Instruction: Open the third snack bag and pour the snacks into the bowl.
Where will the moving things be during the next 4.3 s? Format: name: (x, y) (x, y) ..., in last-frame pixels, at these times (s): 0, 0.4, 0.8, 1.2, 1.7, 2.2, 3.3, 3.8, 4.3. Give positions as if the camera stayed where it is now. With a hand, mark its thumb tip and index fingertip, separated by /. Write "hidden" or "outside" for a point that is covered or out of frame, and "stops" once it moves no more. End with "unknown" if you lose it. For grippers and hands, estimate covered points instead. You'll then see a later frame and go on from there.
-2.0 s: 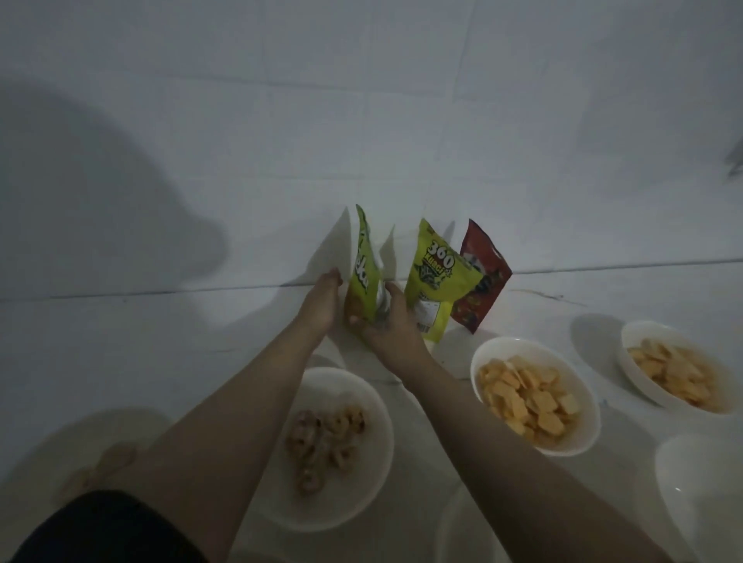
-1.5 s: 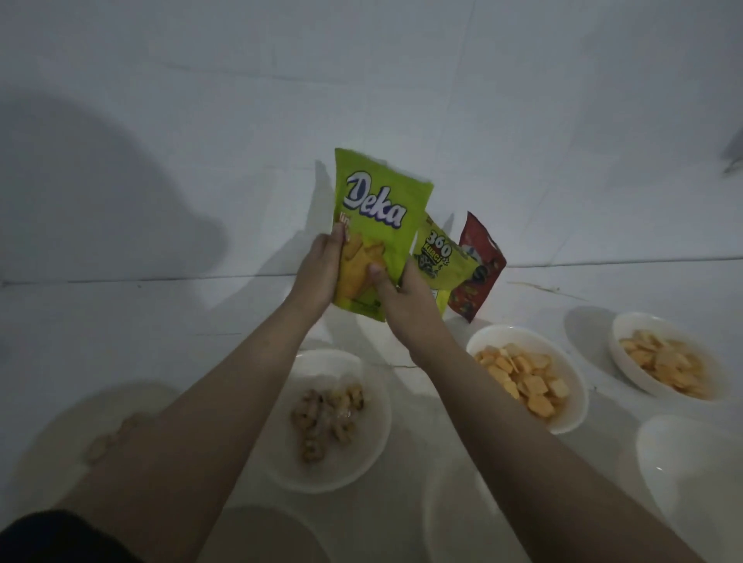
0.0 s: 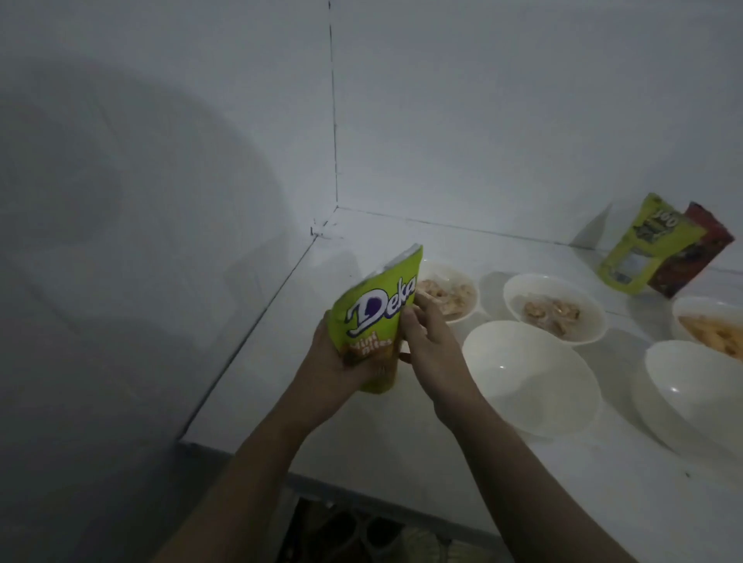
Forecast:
green Deka snack bag: (375, 319) (373, 338) (375, 330) (366, 332) (360, 338) (367, 336) (381, 342) (392, 346) (401, 349)
left hand: (391, 358)/(368, 307) (357, 382)/(381, 319) (346, 376)/(381, 311) (361, 327)/(372, 302) (359, 313)/(368, 306) (372, 313)/(363, 333) (387, 310)/(386, 336) (399, 316)/(416, 331) (397, 313)/(415, 331)
right hand: (406, 303)/(404, 286) (399, 309)/(390, 293) (401, 305)/(401, 286) (389, 309)/(384, 285) (382, 314)/(381, 283) (388, 300)/(384, 313) (401, 313)/(395, 334) (411, 323)/(404, 341) (425, 334)/(434, 353)

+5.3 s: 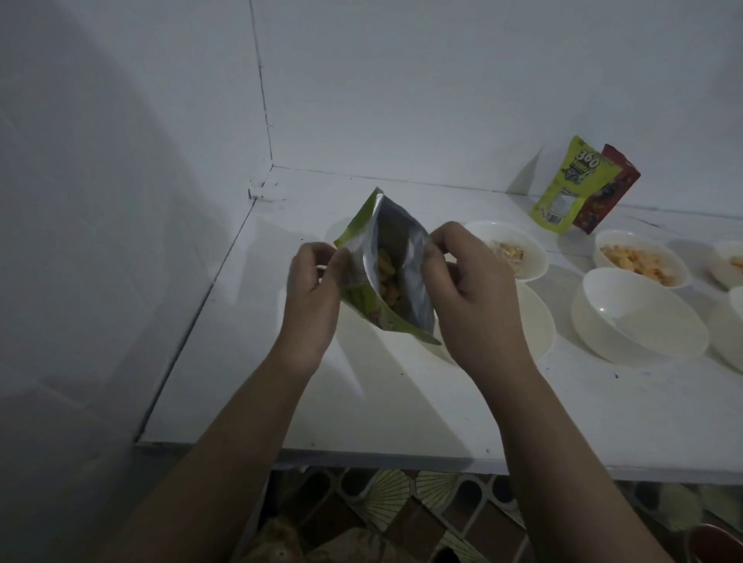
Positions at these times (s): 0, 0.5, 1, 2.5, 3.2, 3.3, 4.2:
green Deka snack bag: (383, 267) (407, 277) (448, 267) (467, 245) (470, 244) (470, 243) (494, 274)
yellow wafer bites: (389, 282) hidden hidden (497, 341) stops
left hand: (343, 249)/(345, 252) (337, 245)/(360, 254) (371, 212)/(389, 226) (405, 169)/(414, 202) (406, 171)/(413, 203) (407, 170)/(412, 202) (476, 186)/(460, 216)
right hand: (431, 245)/(429, 270) (482, 264)/(474, 281) (538, 266)/(524, 276) (527, 252)/(525, 254) (530, 255)/(530, 257) (531, 256)/(530, 258) (504, 197)/(489, 208)

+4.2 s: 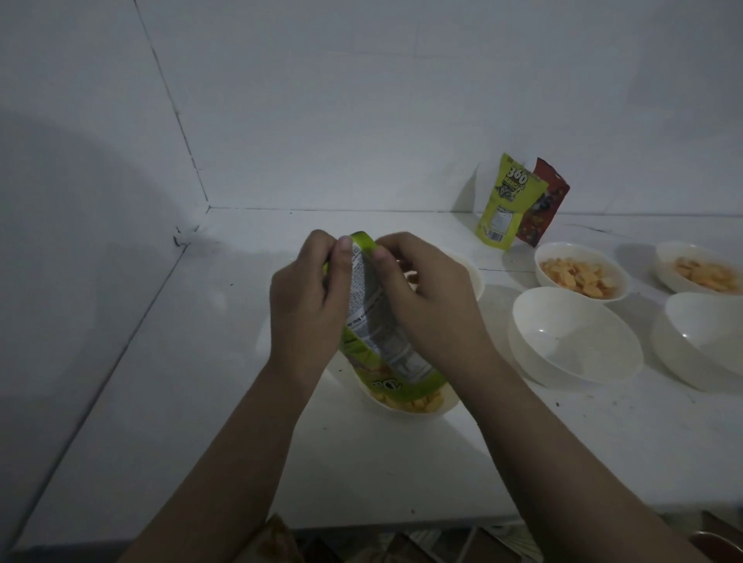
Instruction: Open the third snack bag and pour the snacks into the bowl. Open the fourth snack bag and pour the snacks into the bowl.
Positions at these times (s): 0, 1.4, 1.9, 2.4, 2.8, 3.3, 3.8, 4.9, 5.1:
green Deka snack bag: (377, 327) (418, 309) (430, 281) (419, 289) outside outside outside outside outside
left hand: (342, 237)/(336, 268) (403, 252)/(400, 245) (399, 322)/(405, 300) (402, 276)/(402, 264) (638, 312)/(628, 281) outside outside outside outside
right hand: (377, 245)/(369, 255) (474, 255)/(455, 256) (502, 215)/(486, 221) (427, 309)/(433, 286) (723, 380)/outside outside outside outside outside

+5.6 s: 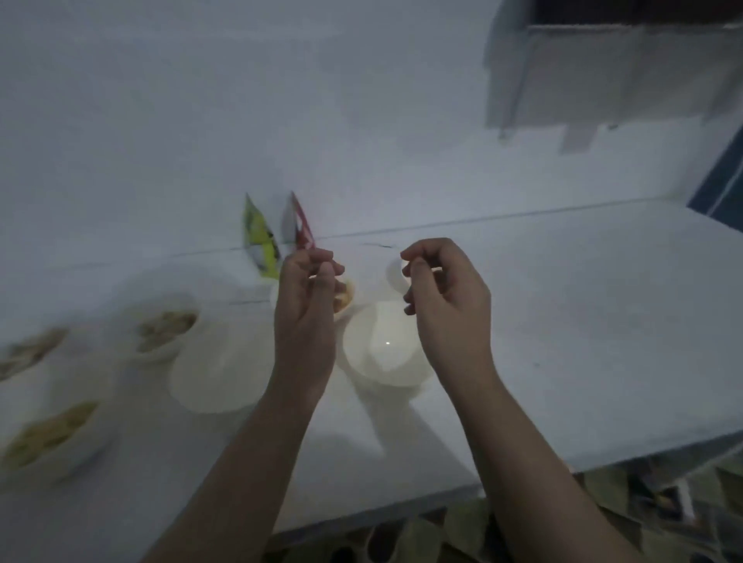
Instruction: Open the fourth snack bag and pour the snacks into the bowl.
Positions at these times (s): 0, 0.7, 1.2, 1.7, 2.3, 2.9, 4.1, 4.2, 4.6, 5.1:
yellow-green 360 Kuaci snack bag: (260, 238) (260, 238) (263, 229) (280, 191) (541, 236) (575, 289) (563, 314) (566, 313) (570, 316) (571, 319)
left hand: (326, 263)/(334, 259) (216, 226)/(231, 231) (244, 214)/(271, 222) (240, 172)/(274, 180) (524, 204)/(519, 228) (579, 261)/(582, 266) (567, 296)/(579, 305) (570, 294)/(582, 307) (568, 295)/(574, 310) (579, 299)/(570, 311)
right hand: (419, 263)/(403, 262) (243, 223)/(265, 214) (265, 210)/(265, 210) (297, 166)/(288, 169) (599, 195)/(554, 202) (629, 284)/(588, 267) (578, 302)/(566, 305) (580, 299)/(570, 307) (590, 299)/(573, 307) (588, 305)/(585, 323)

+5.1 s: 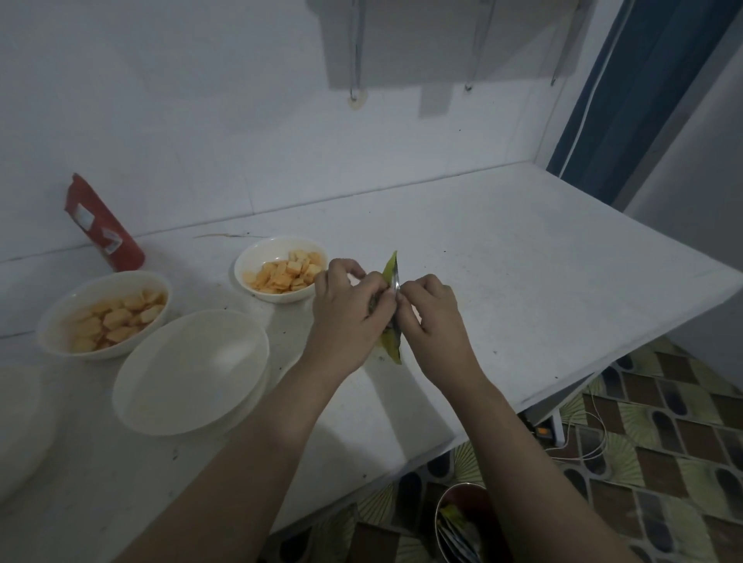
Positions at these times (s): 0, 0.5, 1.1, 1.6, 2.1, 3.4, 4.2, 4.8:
yellow-green 360 Kuaci snack bag: (391, 310) (390, 311) (391, 308) (391, 305) (370, 255) outside outside outside
dark sunflower seeds: hidden hidden hidden hidden (370, 265) outside hidden hidden
left hand: (390, 290)/(384, 304) (389, 290)/(383, 310) (388, 285)/(387, 305) (362, 265)/(362, 284) (334, 237)/(341, 264) outside outside outside
right hand: (401, 295)/(398, 315) (401, 295)/(403, 317) (397, 284)/(408, 306) (410, 287)/(423, 303) (405, 240)/(409, 259) outside outside outside

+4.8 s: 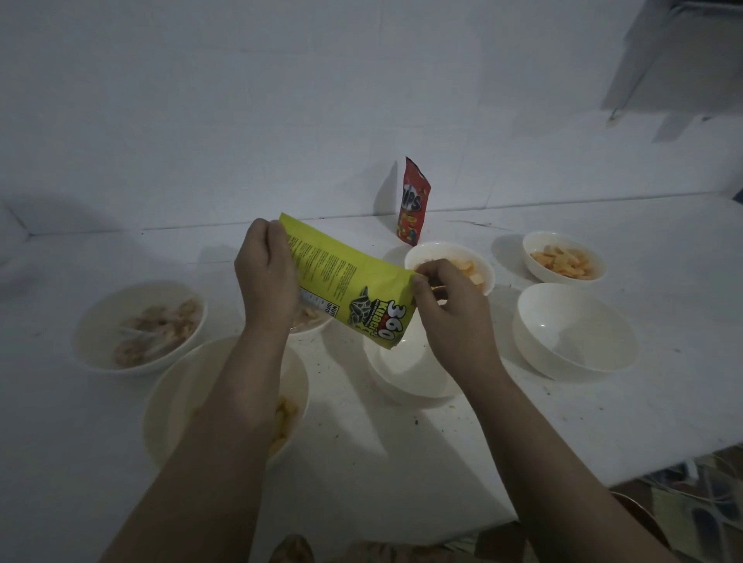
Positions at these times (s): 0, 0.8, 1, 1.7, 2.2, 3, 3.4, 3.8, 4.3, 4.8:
yellow-green 360 Kuaci snack bag: (346, 281) (360, 285) (362, 287) (365, 291) (373, 290) (386, 299) (403, 308) (413, 304) (441, 300) (438, 301)
left hand: (276, 225)/(277, 254) (295, 225)/(295, 253) (300, 223)/(298, 253) (309, 226)/(306, 256) (319, 223)/(316, 253) (352, 224)/(341, 257) (395, 231)/(386, 257) (419, 241)/(389, 241) (444, 246)/(426, 247) (441, 243)/(428, 244)
right hand: (419, 274)/(410, 276) (431, 288)/(421, 284) (434, 291)/(424, 287) (439, 296)/(429, 291) (445, 298)/(433, 293) (429, 293)/(420, 289) (406, 229)/(397, 235) (445, 233)/(431, 242) (502, 254)/(472, 249) (481, 254)/(463, 262)

